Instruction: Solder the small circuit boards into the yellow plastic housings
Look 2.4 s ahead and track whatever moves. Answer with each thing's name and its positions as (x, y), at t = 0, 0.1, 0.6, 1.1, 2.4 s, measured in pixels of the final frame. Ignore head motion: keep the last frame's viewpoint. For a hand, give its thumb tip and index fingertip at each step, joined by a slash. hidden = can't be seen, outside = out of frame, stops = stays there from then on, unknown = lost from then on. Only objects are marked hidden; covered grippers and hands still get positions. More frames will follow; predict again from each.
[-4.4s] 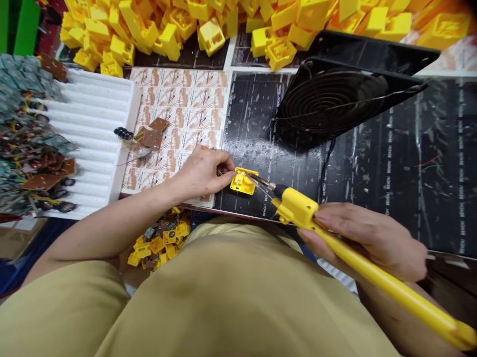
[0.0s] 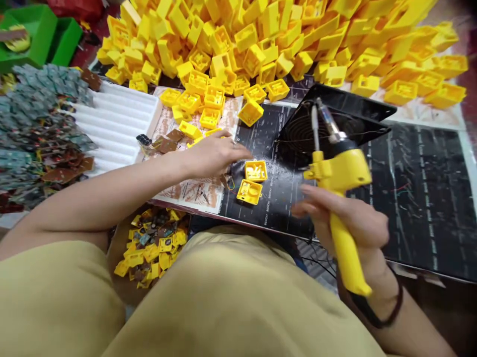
yellow soldering gun: (339, 174) (318, 163) (274, 135) (263, 146) (255, 140)
yellow plastic housing: (256, 171) (256, 171) (252, 165) (253, 171) (244, 163)
yellow plastic housing: hidden (215, 137) (215, 137) (237, 147) (219, 177)
left hand: (231, 157)/(246, 158) (231, 167)/(243, 159) (214, 169)/(216, 156) (231, 157)/(240, 151) (214, 176)/(219, 160)
right hand: (298, 200)/(286, 191) (289, 193)/(279, 185) (253, 173)/(259, 155) (251, 178)/(248, 163) (243, 171)/(240, 154)

